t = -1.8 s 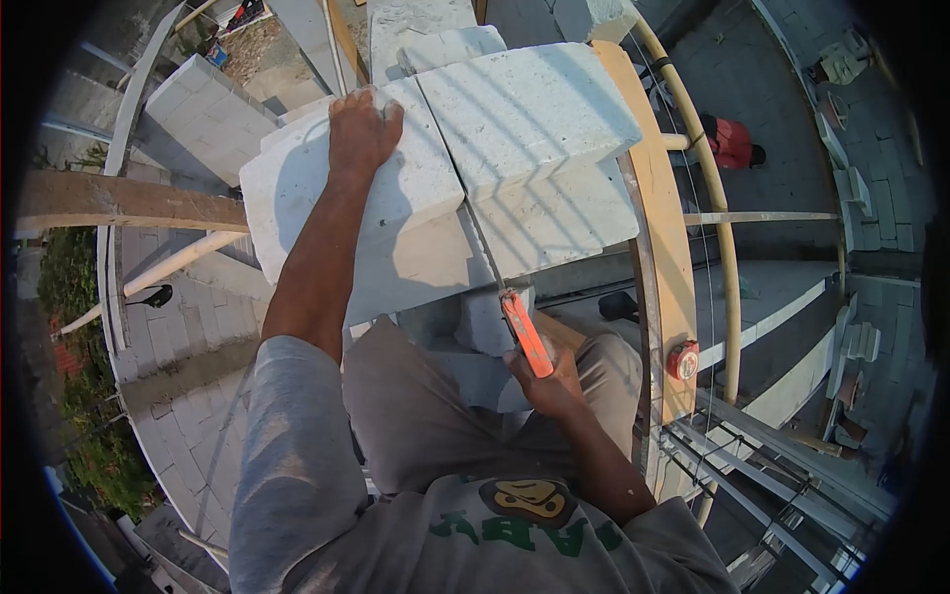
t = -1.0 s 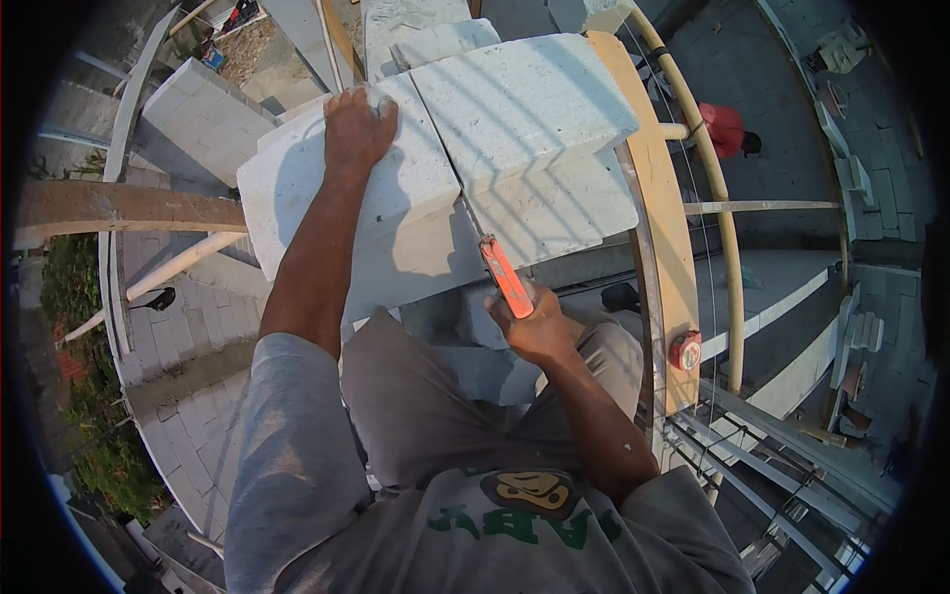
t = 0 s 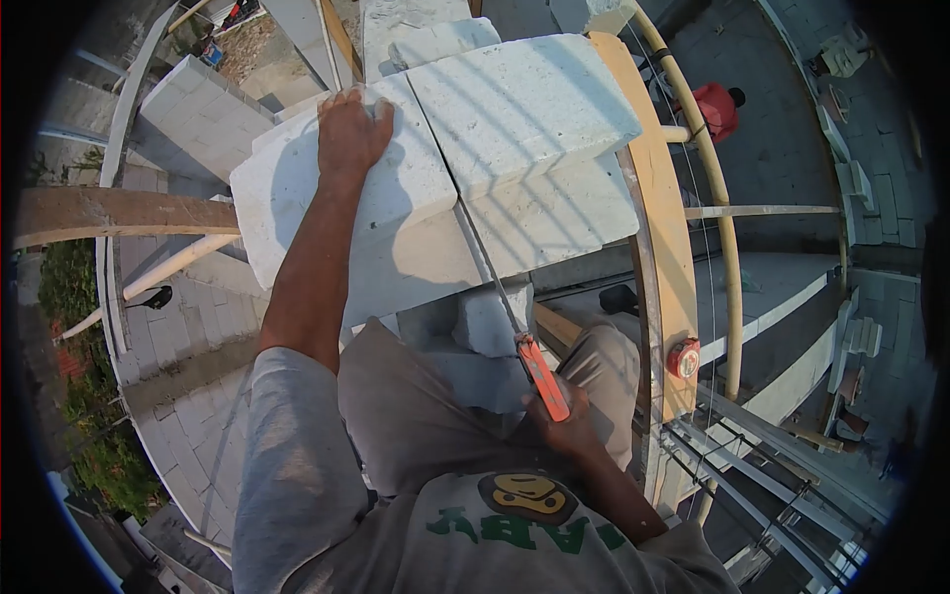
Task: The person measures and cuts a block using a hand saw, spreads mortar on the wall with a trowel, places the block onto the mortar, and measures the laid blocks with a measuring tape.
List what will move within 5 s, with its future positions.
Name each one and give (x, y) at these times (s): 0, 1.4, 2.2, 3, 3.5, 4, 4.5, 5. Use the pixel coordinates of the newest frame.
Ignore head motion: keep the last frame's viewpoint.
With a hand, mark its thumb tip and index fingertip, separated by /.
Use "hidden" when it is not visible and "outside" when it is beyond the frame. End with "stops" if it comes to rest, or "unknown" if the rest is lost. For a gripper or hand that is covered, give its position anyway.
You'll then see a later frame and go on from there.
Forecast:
hand saw with orange handle: (512, 316) (485, 245) (512, 316) (469, 216) (512, 326) (602, 278) (663, 269) (661, 196)
right hand: (523, 382)/(527, 371) (497, 312)/(505, 311) (526, 392)/(530, 378) (482, 276)/(489, 275) (522, 413)/(528, 401) (601, 434)/(607, 420) (638, 364)/(648, 352) (641, 277)/(666, 255)

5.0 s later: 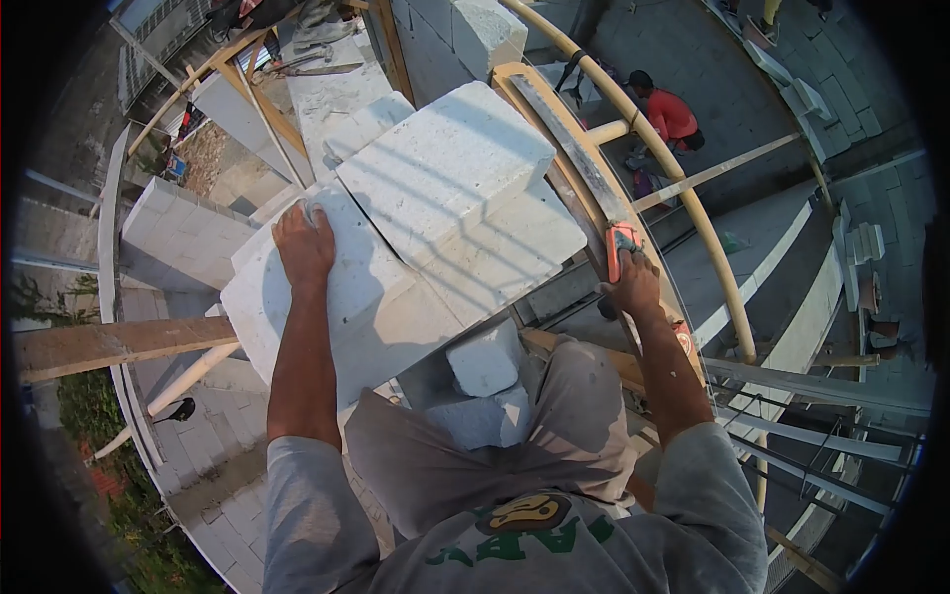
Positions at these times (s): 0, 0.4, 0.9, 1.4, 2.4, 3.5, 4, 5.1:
short white aerated concrete block: (319, 282) (312, 277) (326, 312) (345, 328) (508, 462) outside outside outside
left hand: (318, 209)/(301, 203) (320, 207)/(299, 202) (337, 236)/(318, 235) (309, 264)/(294, 275) (444, 489)/(461, 495) (579, 485)/(543, 493) (755, 536)/(731, 528) (614, 522)/(599, 511)
right hand: (605, 283)/(623, 254) (571, 314)/(584, 284) (400, 395)/(425, 376) (353, 380)/(398, 370) (557, 512)/(599, 419) outside outside outside

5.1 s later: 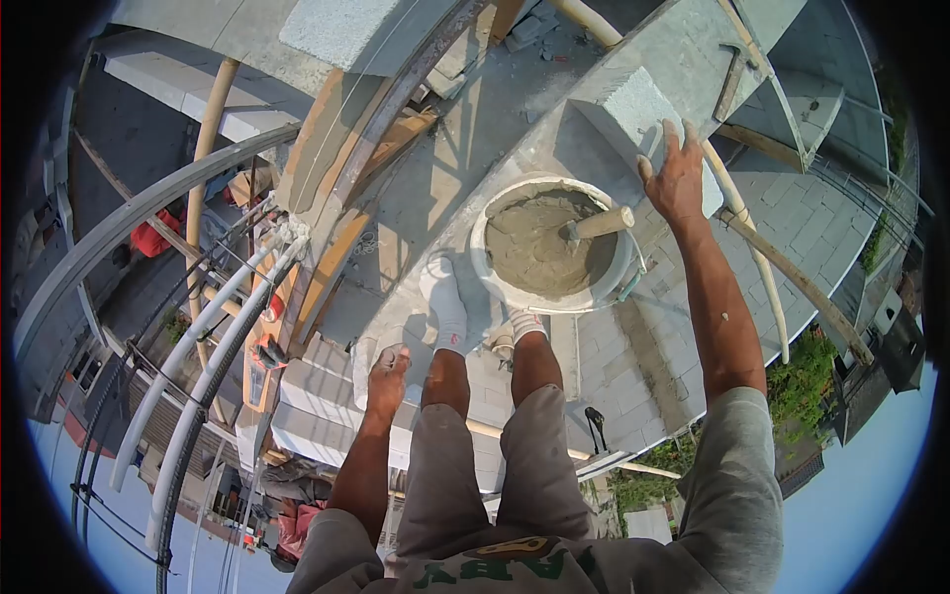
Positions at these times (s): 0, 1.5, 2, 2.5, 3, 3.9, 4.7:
mortar trowel with wooden handle: (576, 232) (593, 205) (575, 260) (536, 266) (521, 278) (509, 249) (430, 92)
left hand: (405, 353)/(406, 351) (390, 366)/(395, 367) (411, 366)/(413, 367) (412, 366)/(414, 364) (397, 365)/(396, 363) (409, 364)/(407, 366) (417, 350)/(419, 349)
right hand: (644, 161)/(669, 120) (611, 275)/(623, 252) (595, 306)/(597, 281) (497, 311)/(530, 294) (511, 331)/(526, 316) (532, 301)/(548, 277) (447, 105)/(464, 106)

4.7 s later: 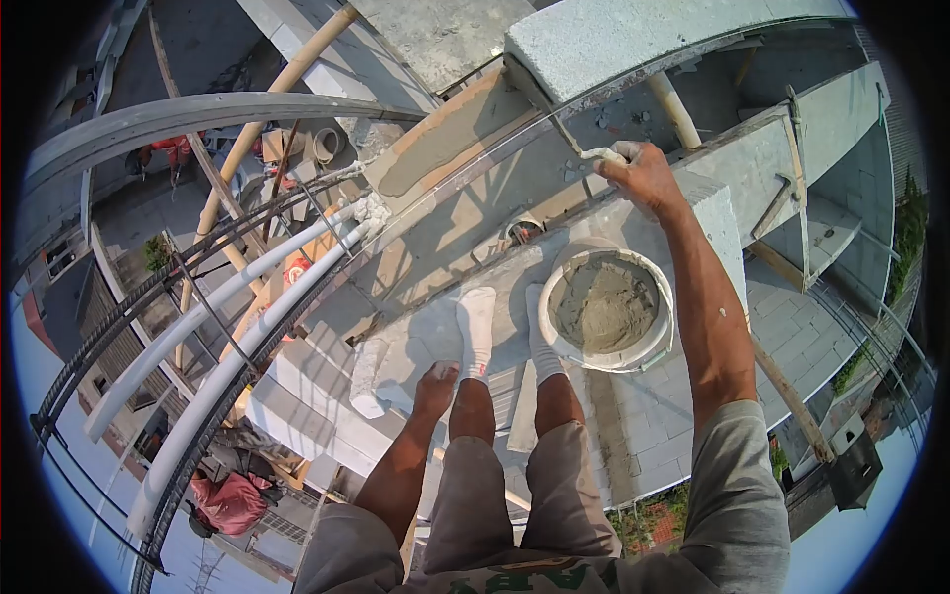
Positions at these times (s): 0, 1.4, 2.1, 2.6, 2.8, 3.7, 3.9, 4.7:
short white aerated concrete block: (712, 238) (712, 238) (712, 238) (702, 236) (708, 245) (366, 140) (350, 157) hidden
mortar trowel with wooden handle: (572, 143) (577, 92) (594, 322) stops
left hand: (453, 368)/(452, 367) (468, 358)/(464, 358) (468, 352)/(464, 351) (463, 360)/(457, 362) (449, 356)/(448, 355) (419, 374)/(419, 370) (411, 379)/(413, 376) (399, 360)/(404, 356)
right hand: (601, 167)/(607, 172) (640, 135)/(661, 149) (629, 342)/(651, 322) (700, 265)/(743, 229) (708, 281)/(751, 237) (490, 139)/(195, 110) (398, 179)/(223, 165) unknown

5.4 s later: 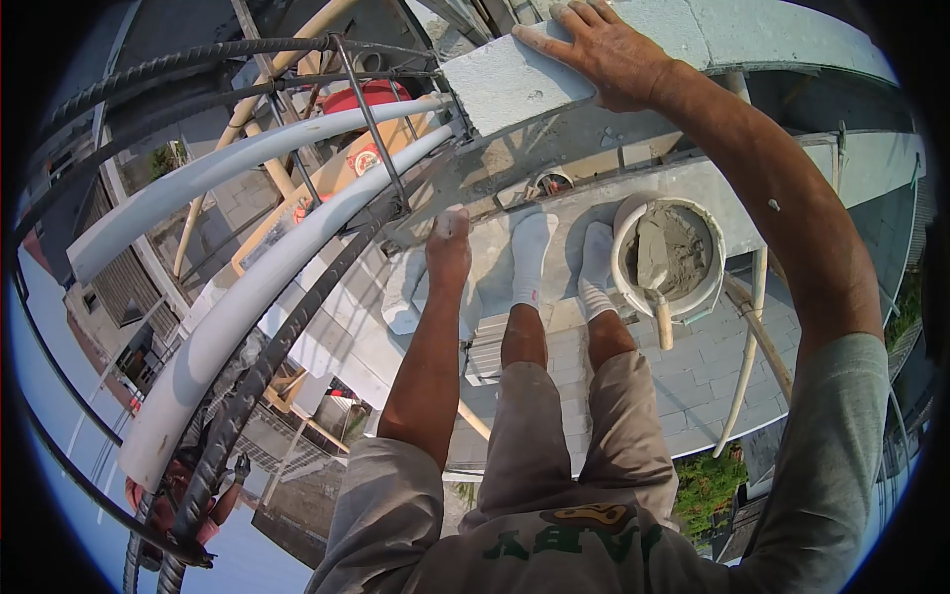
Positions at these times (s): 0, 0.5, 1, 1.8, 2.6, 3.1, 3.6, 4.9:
short white aerated concrete block: hidden (553, 70) (548, 70) (573, 56) (566, 53) stops
left hand: (461, 216)/(463, 213) (494, 214)/(491, 213) (498, 159)/(487, 158) (511, 134)/(494, 119) (510, 131)/(497, 120) (516, 131)/(498, 118) (515, 127)/(502, 119) (518, 130)/(495, 115)

